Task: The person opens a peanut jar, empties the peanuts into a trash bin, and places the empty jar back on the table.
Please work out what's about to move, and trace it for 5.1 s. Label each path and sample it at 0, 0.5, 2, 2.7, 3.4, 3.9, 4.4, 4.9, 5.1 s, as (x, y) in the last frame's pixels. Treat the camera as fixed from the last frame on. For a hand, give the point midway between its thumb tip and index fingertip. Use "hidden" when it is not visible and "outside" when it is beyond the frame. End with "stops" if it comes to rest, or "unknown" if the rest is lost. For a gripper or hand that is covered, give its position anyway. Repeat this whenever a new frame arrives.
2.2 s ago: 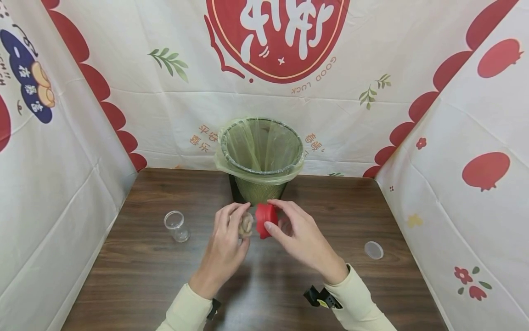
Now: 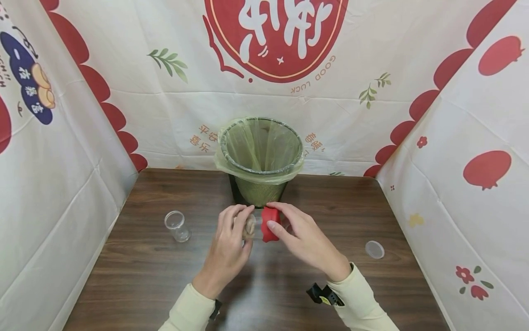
clear plastic jar: (252, 225) (250, 227) (240, 211) (222, 203) (218, 203) (217, 202) (215, 202) (208, 198) (204, 195)
red jar lid: (270, 224) (269, 222) (283, 214) (306, 202) (323, 219) (328, 232) (328, 234) (333, 237) (333, 237)
bunch of peanuts: (250, 227) (248, 229) (232, 217) (220, 209) (216, 209) (215, 208) (214, 207) (207, 204) (203, 201)
left hand: (258, 221) (260, 224) (245, 212) (231, 205) (229, 203) (228, 203) (226, 201) (220, 198) (215, 195)
right hand: (275, 216) (275, 217) (288, 211) (312, 201) (331, 218) (336, 231) (336, 232) (337, 218) (336, 203)

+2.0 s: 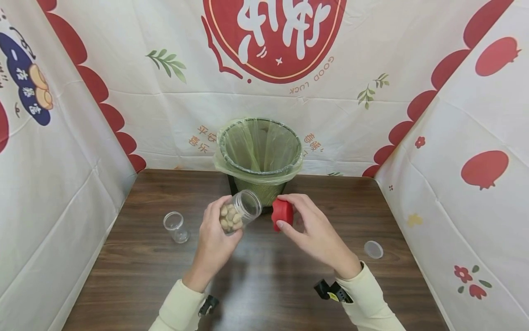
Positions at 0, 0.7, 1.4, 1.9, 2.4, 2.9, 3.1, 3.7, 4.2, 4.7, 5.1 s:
clear plastic jar: (239, 211) (221, 204) (217, 204) (216, 203) (214, 202) (207, 199) (203, 195) (199, 172) (207, 147) (230, 124) (239, 119)
red jar lid: (282, 214) (305, 202) (322, 219) (327, 232) (327, 234) (332, 237) stops
bunch of peanuts: (231, 218) (219, 210) (215, 209) (214, 208) (213, 208) (206, 205) (202, 202) (197, 177) (202, 151) (221, 130) (229, 126)
left hand: (244, 213) (230, 206) (228, 204) (227, 203) (225, 202) (219, 199) (214, 195) (207, 171) (214, 146) (234, 126) (240, 121)
right hand: (287, 211) (311, 201) (330, 218) (335, 231) (335, 233) (336, 218) (335, 203) (333, 163) (314, 144) (307, 133) (303, 136)

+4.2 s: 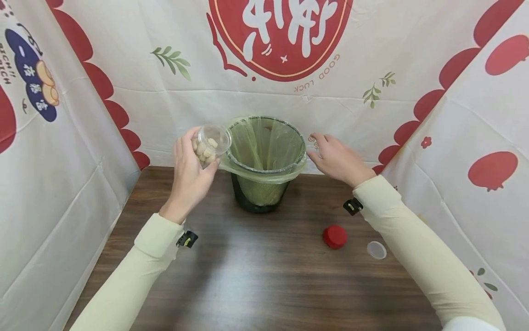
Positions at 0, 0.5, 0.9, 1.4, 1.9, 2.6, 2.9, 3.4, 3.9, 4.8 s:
clear plastic jar: (211, 145) (234, 122) (243, 117) (242, 96) (236, 82) (244, 104) (244, 107) (246, 105) (251, 98) (242, 99)
bunch of peanuts: (206, 149) (225, 128) (233, 124) (232, 104) (227, 87) (243, 112) (254, 133) hidden hidden hidden
left hand: (218, 144) (238, 124) (244, 119) (241, 98) (233, 80) (248, 98) (251, 99) (254, 94) (253, 89) (242, 92)
right hand: (318, 144) (311, 132) stops

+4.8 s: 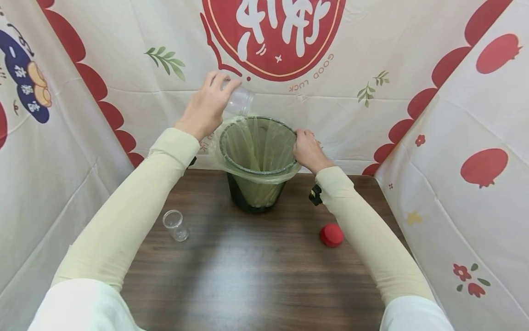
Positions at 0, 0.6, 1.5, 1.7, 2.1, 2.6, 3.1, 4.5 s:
clear plastic jar: (236, 99) (234, 114) (233, 105) (235, 100) (238, 100) (222, 102) (203, 128) (206, 221)
left hand: (237, 92) (239, 108) (233, 96) (236, 93) (240, 98) (226, 104) (213, 131) (214, 220)
right hand: (306, 136) (306, 135) (304, 134) (307, 131) (312, 127) (309, 139) (305, 157) (301, 201)

